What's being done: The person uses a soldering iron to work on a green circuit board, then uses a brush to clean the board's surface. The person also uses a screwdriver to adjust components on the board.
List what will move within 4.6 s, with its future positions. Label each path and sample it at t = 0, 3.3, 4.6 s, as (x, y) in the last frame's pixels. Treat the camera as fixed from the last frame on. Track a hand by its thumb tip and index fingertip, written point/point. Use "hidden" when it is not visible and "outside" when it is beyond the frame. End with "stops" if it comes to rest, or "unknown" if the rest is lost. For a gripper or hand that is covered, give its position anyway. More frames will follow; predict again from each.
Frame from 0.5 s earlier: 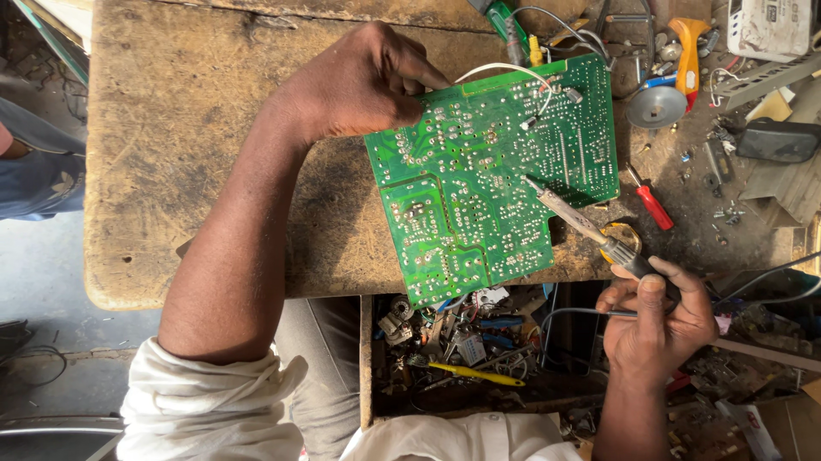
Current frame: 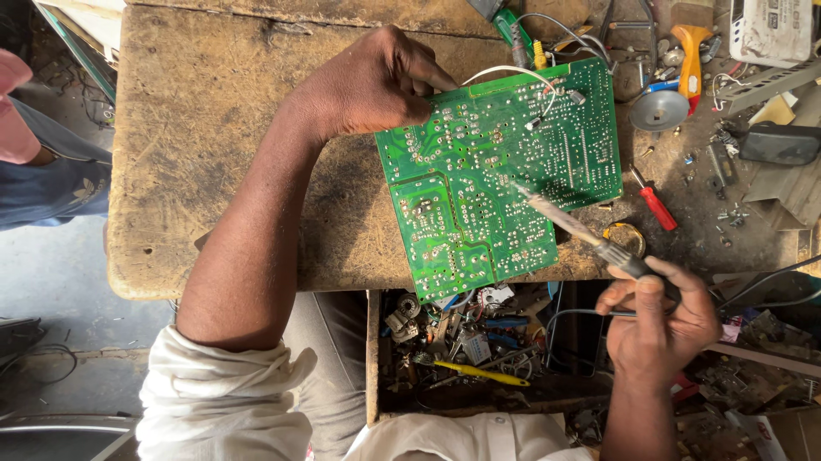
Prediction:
soldering iron: (603, 246) (732, 294) (628, 259)
yellow toothbrush: (477, 371) (477, 371) (357, 336)
right hand: (648, 280)/(649, 268) (788, 455)/(773, 449) (686, 291)/(684, 281)

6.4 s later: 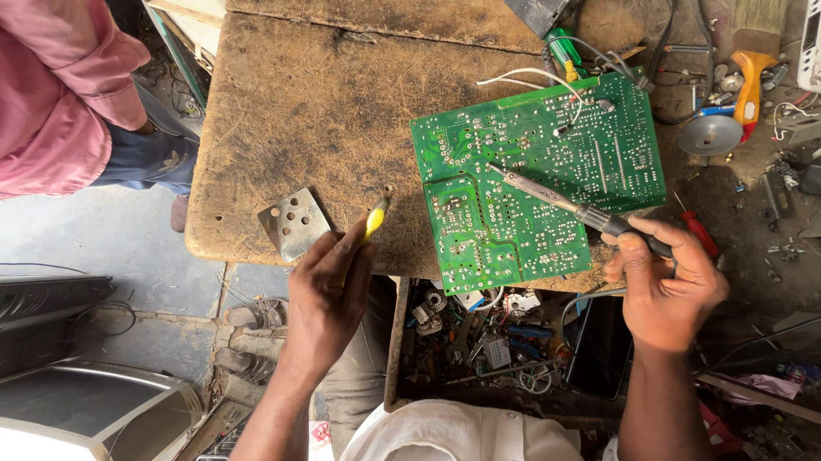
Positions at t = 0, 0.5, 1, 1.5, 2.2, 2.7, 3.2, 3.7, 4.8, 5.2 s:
soldering iron: (585, 214) (585, 218) (583, 220) (666, 226) (674, 251) (609, 222) (604, 219) (603, 219) (603, 220) (595, 215)
yellow toothbrush: (369, 233) (459, 168) (470, 171) (465, 188) (405, 147) (413, 148) stops
left hand: (371, 251)/(366, 214) (433, 206)/(446, 150) (439, 215)/(461, 156) (445, 199)/(450, 180) (431, 161)/(407, 129) (439, 173)/(416, 122) (440, 173)/(421, 127) stops
right hand: (626, 238)/(634, 223) (623, 244)/(635, 225) (619, 245)/(630, 228) (726, 273)/(717, 263) (733, 291)/(720, 288) (669, 249)/(671, 240) (660, 243)/(660, 234) (657, 244)/(657, 235) (659, 244)/(657, 235) (648, 237)/(646, 228)

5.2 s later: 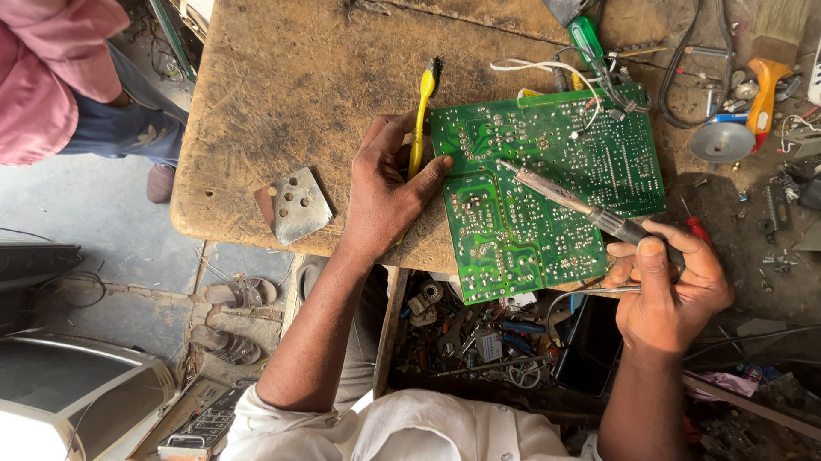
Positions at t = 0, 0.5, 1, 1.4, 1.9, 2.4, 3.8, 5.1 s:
green circuit board: (543, 187) (545, 188) (545, 187) (544, 187) (543, 178) (543, 178) (547, 197) (579, 198)
soldering iron: (597, 215) (597, 216) (594, 214) (593, 215) (571, 213) (566, 215) (723, 286) (642, 313)
yellow toothbrush: (418, 133) (419, 132) (419, 134) (419, 132) (422, 146) (450, 161) (400, 139) (447, 247)
left hand: (446, 160)/(430, 115) (446, 161)/(430, 114) (446, 161)/(431, 113) (445, 161)/(431, 115) (430, 172)/(422, 125) (449, 202)/(451, 157) (444, 157)/(409, 120) (480, 274)/(456, 224)
right hand: (648, 241)/(646, 231) (645, 241)/(645, 232) (643, 240)/(642, 230) (640, 241)/(639, 232) (612, 236)/(619, 220) (600, 234)/(607, 225) (776, 335)/(751, 331) (695, 356)/(691, 347)

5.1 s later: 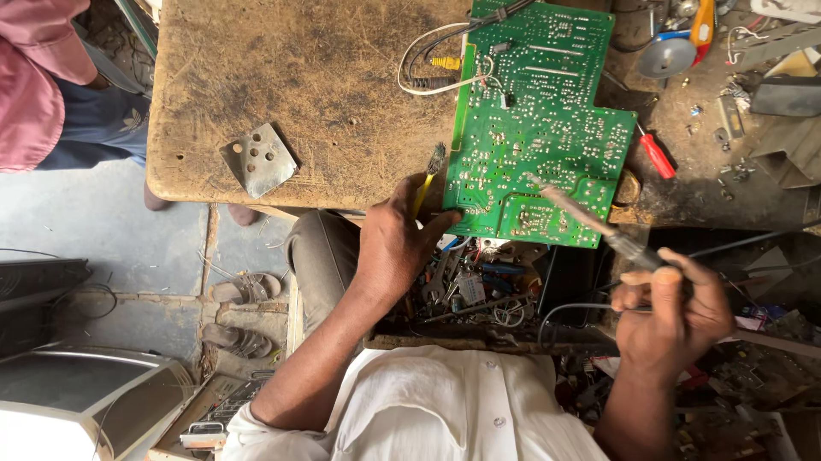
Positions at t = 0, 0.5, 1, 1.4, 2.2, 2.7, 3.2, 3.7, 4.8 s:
green circuit board: (536, 128) (538, 131) (538, 132) (538, 131) (550, 139) stops
soldering iron: (614, 237) (606, 233) (598, 238) (592, 239) (578, 242) (568, 238) (564, 237) (650, 260) (573, 257)
yellow toothbrush: (421, 195) (413, 211) (410, 216) (410, 218) (425, 207) (459, 191) (482, 179) (487, 180) (446, 237)
left hand: (454, 217)/(427, 173) (452, 220)/(422, 179) (448, 225)/(420, 184) (449, 223)/(419, 185) (420, 230)/(419, 197) (430, 245)/(449, 188) (436, 242)/(473, 175) (434, 244)/(470, 193) (452, 264)/(442, 219)
right hand: (667, 269)/(663, 261) (650, 264)/(646, 255) (644, 264)/(639, 256) (634, 264)/(633, 257) (614, 267)/(622, 259) (601, 264)/(611, 251) (594, 263)/(603, 250) (680, 300)/(677, 286) (615, 287)/(613, 279)

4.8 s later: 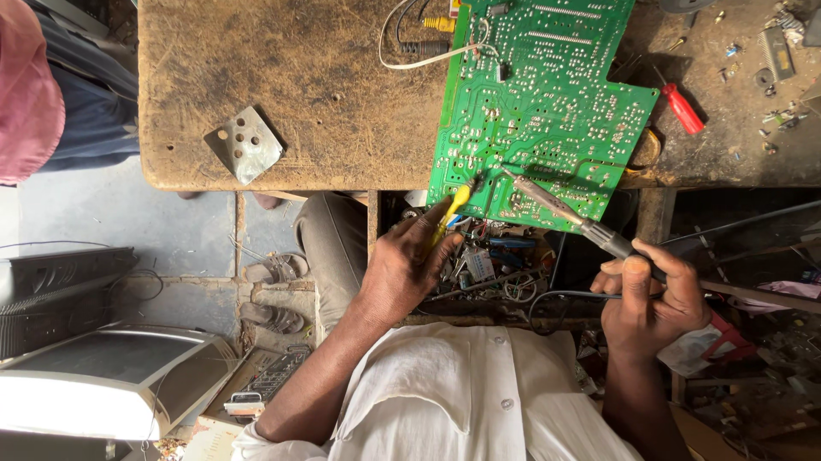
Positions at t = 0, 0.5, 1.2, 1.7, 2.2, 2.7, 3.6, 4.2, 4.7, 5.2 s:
soldering iron: (589, 228) (586, 229) (575, 236) (585, 234) (581, 234) (578, 235) (583, 233) (619, 243) (583, 237) (582, 236)
yellow toothbrush: (450, 213) (376, 223) (421, 209) (427, 206) (425, 206) (431, 205) (487, 174) (480, 247) (433, 213) (434, 213)
left hand: (457, 241)/(445, 194) (374, 199)/(389, 176) (434, 223)/(430, 197) (438, 226)/(429, 189) (435, 227)/(425, 188) (437, 229)/(427, 189) (449, 243)/(477, 179) (458, 254)/(476, 220) (435, 239)/(428, 201) (436, 237)/(430, 197)
right hand: (635, 259)/(634, 250) (628, 257)/(632, 249) (614, 261)/(618, 248) (626, 268)/(630, 249) (621, 267)/(626, 250) (615, 263)/(622, 248) (628, 267)/(630, 249) (662, 281)/(660, 267) (622, 267)/(625, 252) (621, 266)/(624, 251)

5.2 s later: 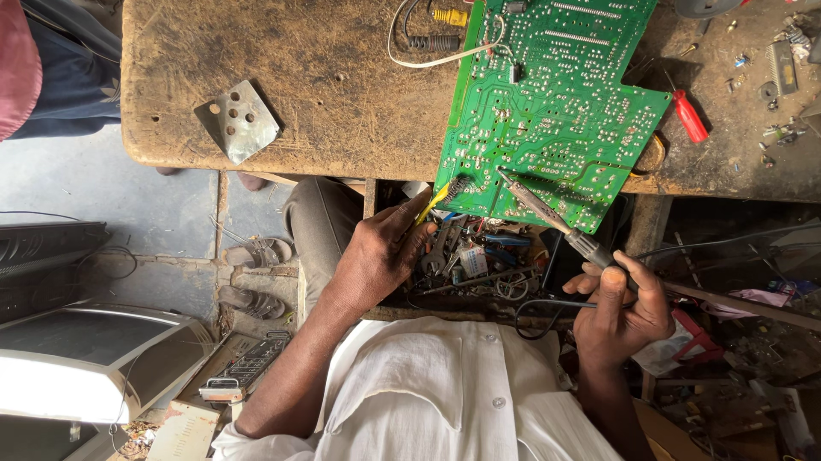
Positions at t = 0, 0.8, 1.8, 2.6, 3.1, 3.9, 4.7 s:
soldering iron: (576, 238) (574, 238) (618, 248) (612, 242) (598, 242) (577, 242) (570, 240)
yellow toothbrush: (430, 206) (450, 191) (446, 230) (430, 244) (428, 242) stops
left hand: (431, 230)/(427, 189) (443, 230)/(444, 180) (436, 257)/(471, 224) (426, 266)/(432, 235) stops
right hand: (612, 270)/(616, 255) (608, 265)/(611, 253) (658, 288)/(655, 275) (660, 278)/(655, 265) outside (623, 270)/(622, 258) (611, 268)/(611, 256)

